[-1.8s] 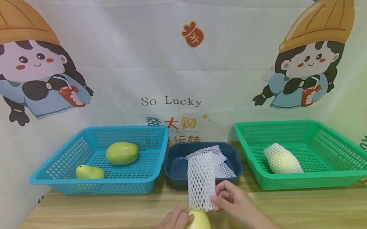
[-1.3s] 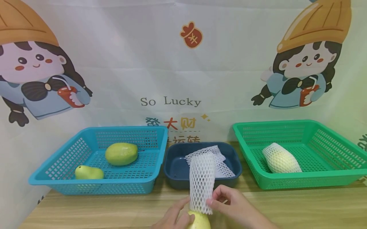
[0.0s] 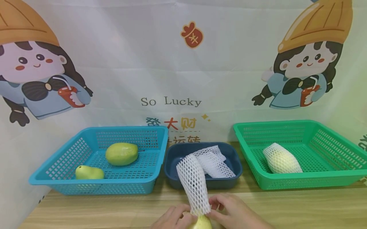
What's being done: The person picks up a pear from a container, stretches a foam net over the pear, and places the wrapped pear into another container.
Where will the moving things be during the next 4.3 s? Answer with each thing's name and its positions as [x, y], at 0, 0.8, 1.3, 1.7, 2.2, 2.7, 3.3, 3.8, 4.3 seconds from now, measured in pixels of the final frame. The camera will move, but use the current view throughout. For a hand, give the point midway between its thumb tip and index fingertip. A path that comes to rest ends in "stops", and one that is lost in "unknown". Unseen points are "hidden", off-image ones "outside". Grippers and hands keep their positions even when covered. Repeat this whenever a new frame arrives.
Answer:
white foam net sleeve: [195, 184] [203, 190] [210, 196] [210, 198] [207, 196] [207, 193] [205, 194] stops
right hand: [200, 202] [205, 207] [202, 214] [205, 220] [212, 199] [190, 213] stops

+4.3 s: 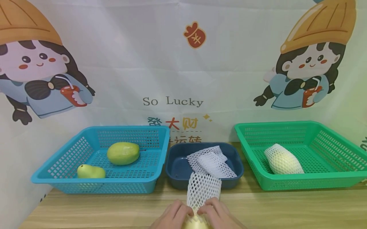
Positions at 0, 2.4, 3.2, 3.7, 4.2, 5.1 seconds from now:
yellow pear: [197, 223] [191, 215] [193, 219] [198, 220] [201, 220] [198, 222]
white foam net sleeve: [204, 194] [199, 193] [198, 200] [200, 202] [201, 202] [199, 200]
right hand: [190, 215] [199, 212] [202, 225] unknown

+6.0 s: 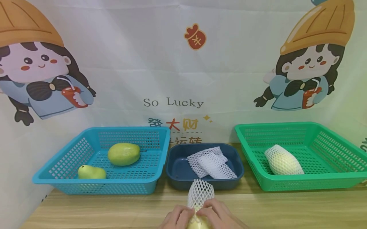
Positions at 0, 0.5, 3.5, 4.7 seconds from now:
yellow pear: [198, 222] [198, 220] [194, 213] [201, 218]
white foam net sleeve: [200, 200] [199, 202] [195, 206] [202, 212]
left hand: [195, 211] [195, 213] [186, 199] [195, 210]
right hand: [191, 217] [192, 218] [200, 215] [210, 221]

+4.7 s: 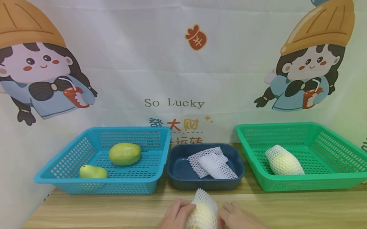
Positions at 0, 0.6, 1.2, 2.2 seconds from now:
right hand: [211, 221] [192, 213] [190, 216] [191, 217]

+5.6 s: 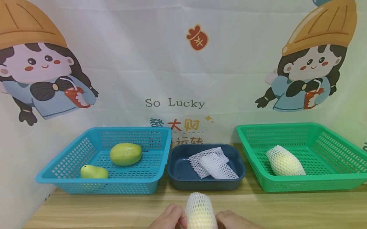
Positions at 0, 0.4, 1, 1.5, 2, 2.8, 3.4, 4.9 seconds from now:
yellow pear: [201, 218] [203, 212] [203, 205] [207, 205] [213, 188] [263, 137] [297, 129] hidden
white foam net sleeve: [201, 214] [203, 208] [203, 204] [207, 203] [212, 191] [263, 140] [297, 131] hidden
left hand: [181, 220] [181, 212] [179, 207] [182, 206] [188, 195] [186, 179] stops

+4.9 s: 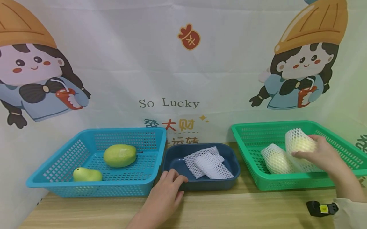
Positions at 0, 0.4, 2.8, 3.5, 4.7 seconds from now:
yellow pear: hidden [305, 152] [310, 161] stops
white foam net sleeve: hidden [305, 152] [308, 159] stops

